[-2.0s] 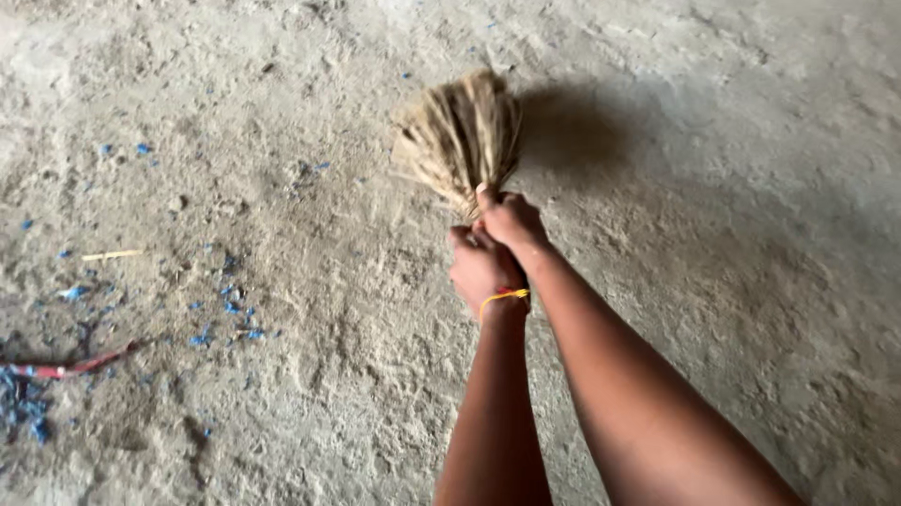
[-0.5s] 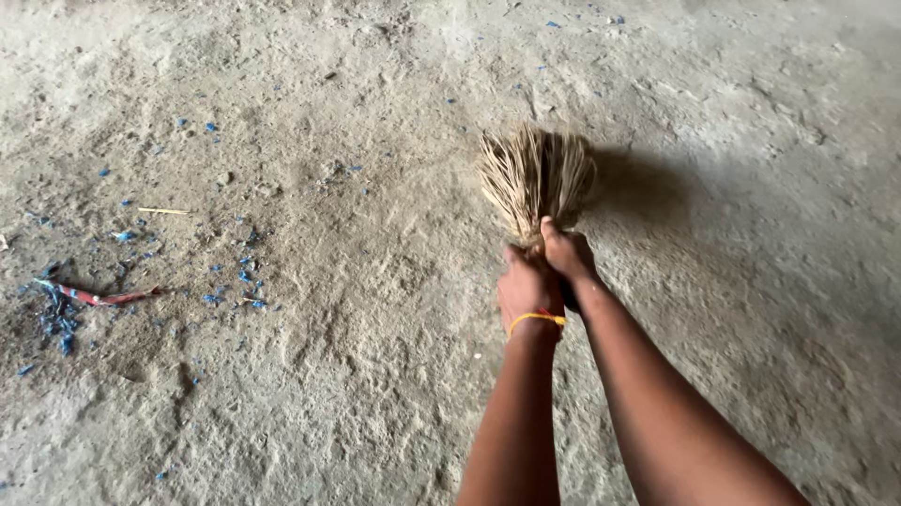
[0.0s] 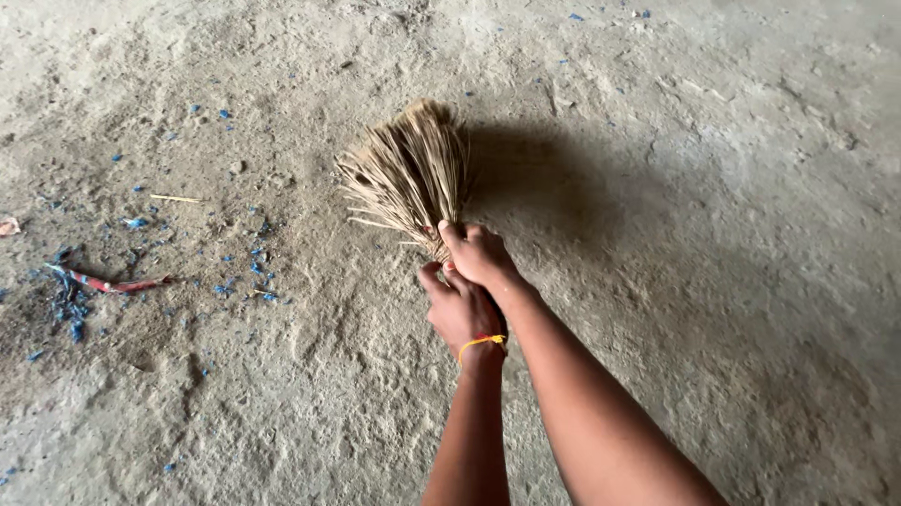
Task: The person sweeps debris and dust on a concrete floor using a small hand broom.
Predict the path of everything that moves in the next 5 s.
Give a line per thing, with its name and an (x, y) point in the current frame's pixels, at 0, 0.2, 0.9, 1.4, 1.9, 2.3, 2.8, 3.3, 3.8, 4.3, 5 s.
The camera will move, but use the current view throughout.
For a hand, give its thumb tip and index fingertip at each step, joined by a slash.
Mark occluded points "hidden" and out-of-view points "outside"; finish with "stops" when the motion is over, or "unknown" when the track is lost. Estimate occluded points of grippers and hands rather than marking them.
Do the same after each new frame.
small straw hand broom: (414, 183) (482, 169) (380, 175) (570, 138) (493, 140) (485, 127) (406, 164) (405, 161) (291, 175) (353, 164) (355, 158)
left hand: (452, 265)/(447, 269) (495, 254)/(486, 253) (430, 262)/(421, 259) (547, 209)/(541, 210) (496, 208)/(491, 210) (490, 201)/(486, 200) (415, 243)/(411, 242) (406, 231)/(401, 230) (320, 248)/(320, 251) (346, 241)/(343, 237) (350, 209)/(351, 221)
right hand: (447, 221)/(453, 244) (501, 212)/(497, 241) (421, 218)/(429, 243) (578, 180)/(568, 216) (509, 179)/(507, 212) (503, 170)/(505, 194) (423, 209)/(428, 226) (429, 198)/(437, 218) (341, 207)/(355, 236) (379, 199)/(398, 223) (380, 192)/(403, 206)

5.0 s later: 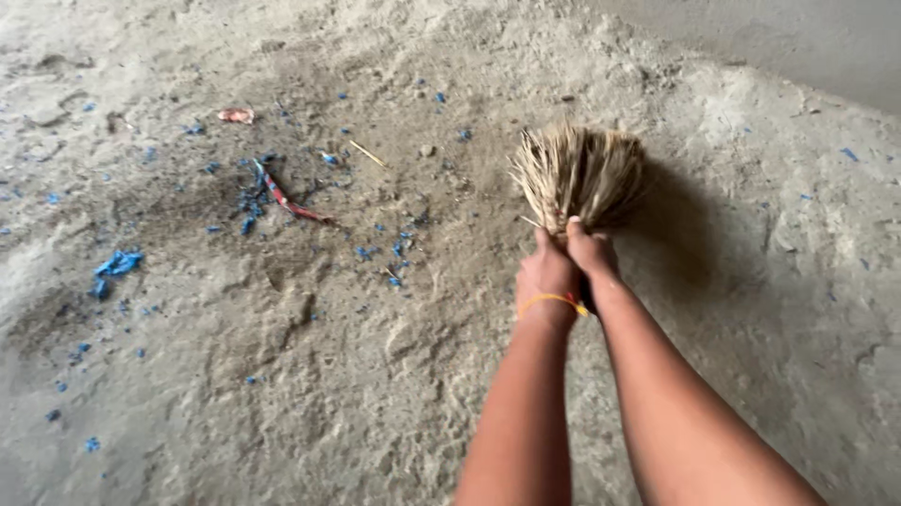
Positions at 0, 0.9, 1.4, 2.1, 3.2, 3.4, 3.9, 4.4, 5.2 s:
small straw hand broom: (576, 183) (694, 187) (594, 160) (680, 184) (720, 201) (729, 161) (770, 199) (887, 222) (805, 184)
left hand: (561, 232)/(548, 239) (648, 242)/(636, 255) (584, 223)/(585, 243) (646, 246)/(629, 253) (693, 258)/(674, 251) (715, 230)/(696, 219) (735, 243)/(724, 237) (801, 275)/(793, 267) (775, 272)/(761, 244)
right hand: (571, 220)/(580, 242) (670, 231)/(642, 253) (595, 200)/(582, 225) (663, 227)/(637, 248) (698, 248)/(681, 269) (718, 213)/(696, 242) (744, 241)/(726, 265) (834, 267)/(791, 278) (788, 245)/(756, 264)

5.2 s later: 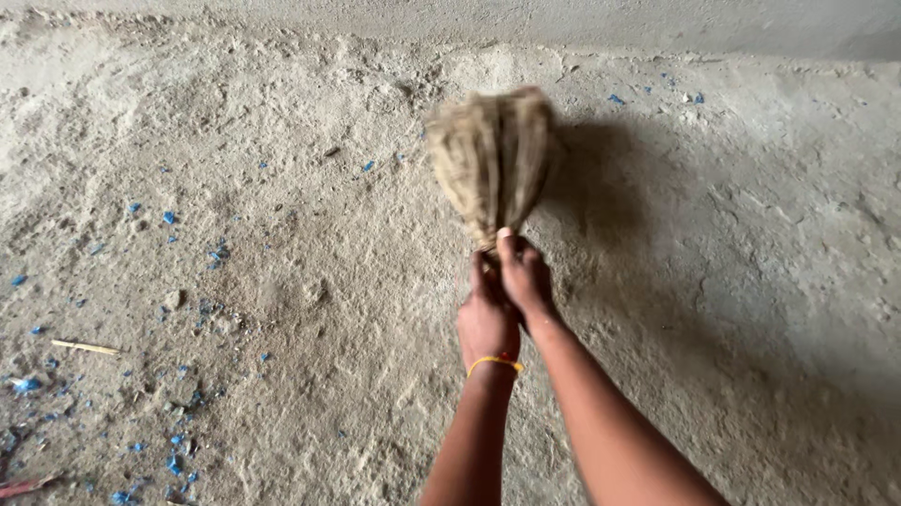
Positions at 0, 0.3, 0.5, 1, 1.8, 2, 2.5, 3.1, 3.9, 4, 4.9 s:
small straw hand broom: (491, 169) (616, 167) (588, 164) (494, 124) (359, 103) (337, 101) (392, 151) (402, 171) (344, 168) (383, 171) (303, 196)
left hand: (495, 279)/(479, 249) (585, 240)/(584, 236) (550, 232)/(557, 230) (485, 225)/(477, 201) (361, 185)/(354, 176) (359, 207)/(339, 185) (368, 252)/(368, 223) (369, 261)/(359, 234) (330, 281)/(323, 261) (359, 285)/(351, 254) (295, 310)/(286, 284)
right hand: (507, 231)/(497, 251) (611, 217)/(590, 241) (581, 210)/(573, 224) (505, 180)/(498, 199) (379, 150)/(394, 172) (367, 159)/(376, 177) (396, 207)/(396, 221) (408, 224)/(402, 244) (356, 232)/(357, 246) (391, 238)/(386, 255) (322, 254)/(330, 267)

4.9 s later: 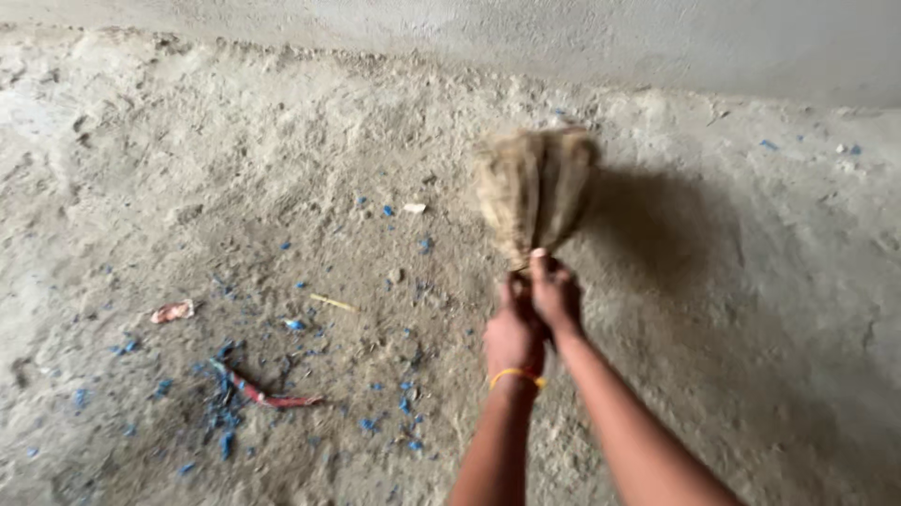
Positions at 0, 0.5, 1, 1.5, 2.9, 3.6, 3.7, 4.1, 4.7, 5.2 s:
small straw hand broom: (532, 197) (487, 218) (521, 181) (524, 169) (658, 103) (513, 116) (510, 113) (557, 115) (473, 117) (526, 154)
left hand: (525, 292)/(511, 270) (476, 312)/(462, 293) (507, 277)/(493, 258) (506, 253)/(499, 235) (636, 171)/(625, 158) (525, 194)/(513, 180) (527, 194)/(512, 179) (547, 197)/(539, 177) (482, 212)/(466, 185) (514, 243)/(505, 219)
right hand: (538, 249)/(531, 262) (491, 270)/(494, 281) (523, 236)/(519, 244) (524, 217)/(521, 235) (653, 141)/(638, 162) (527, 157)/(529, 175) (528, 156)/(528, 176) (564, 158)/(552, 183) (491, 165)/(484, 187) (535, 198)/(525, 217)

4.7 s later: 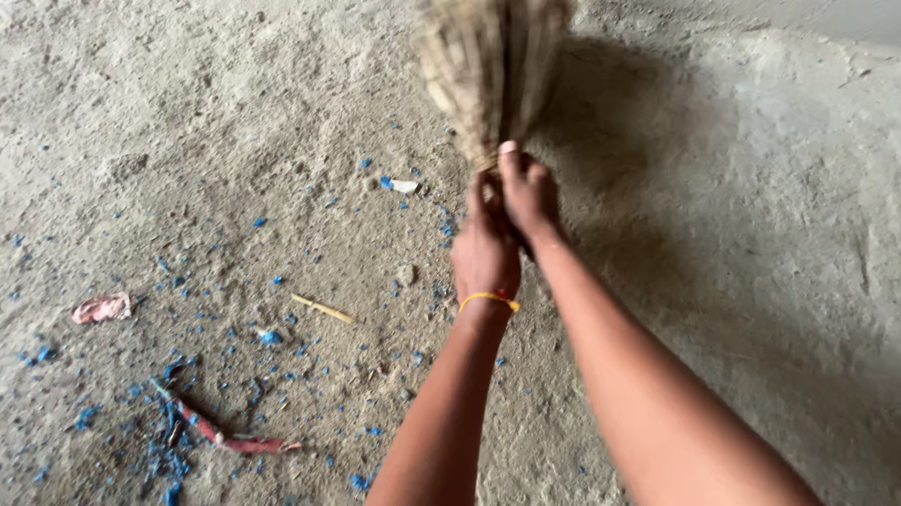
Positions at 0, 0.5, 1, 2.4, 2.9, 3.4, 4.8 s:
small straw hand broom: (491, 82) (553, 133) (448, 136) (457, 144) (457, 147) (458, 151) (538, 179)
left hand: (495, 206)/(477, 169) (530, 244)/(521, 213) (455, 260)/(442, 232) (446, 251)/(435, 224) (433, 246)/(428, 247) (436, 253)/(430, 257) (485, 279)/(478, 282)
right hand: (509, 145)/(497, 169) (558, 187)/(542, 207) (468, 202)/(462, 221) (466, 194)/(462, 216) (453, 196)/(454, 213) (456, 205)/(454, 214) (524, 240)/(505, 253)

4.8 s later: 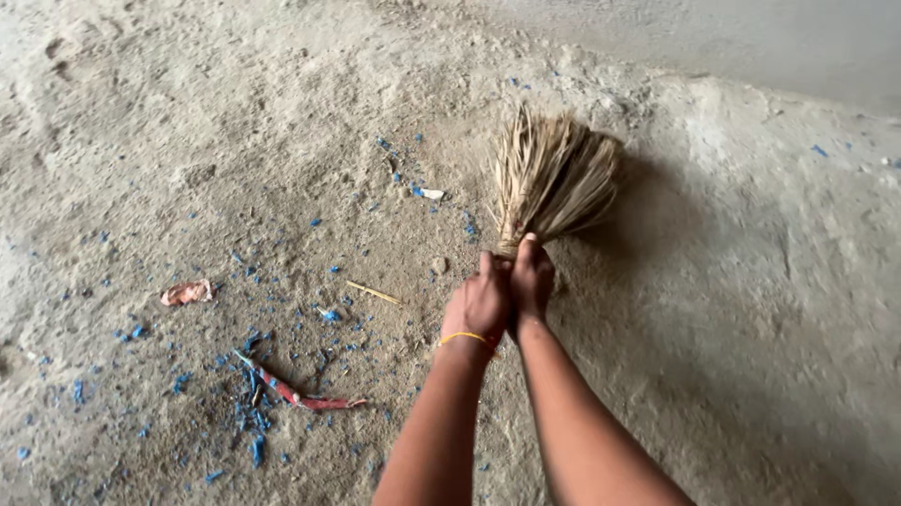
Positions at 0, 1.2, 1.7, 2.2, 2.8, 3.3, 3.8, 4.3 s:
small straw hand broom: (546, 183) (522, 208) (586, 243) (540, 223) (578, 197) (472, 207) (575, 210) (474, 203)
left hand: (500, 268)/(492, 271) (480, 307)/(475, 315) (532, 347)/(522, 344) (482, 315)/(478, 310) (514, 274)/(508, 274) (439, 301)/(437, 304) (528, 297)/(522, 306) (435, 300)/(433, 303)
right hand: (531, 236)/(512, 248) (509, 266)/(508, 279) (568, 309)/(556, 316) (520, 272)/(515, 276) (558, 251)/(531, 270) (471, 259)/(467, 271) (569, 266)/(546, 283) (470, 257)/(480, 269)

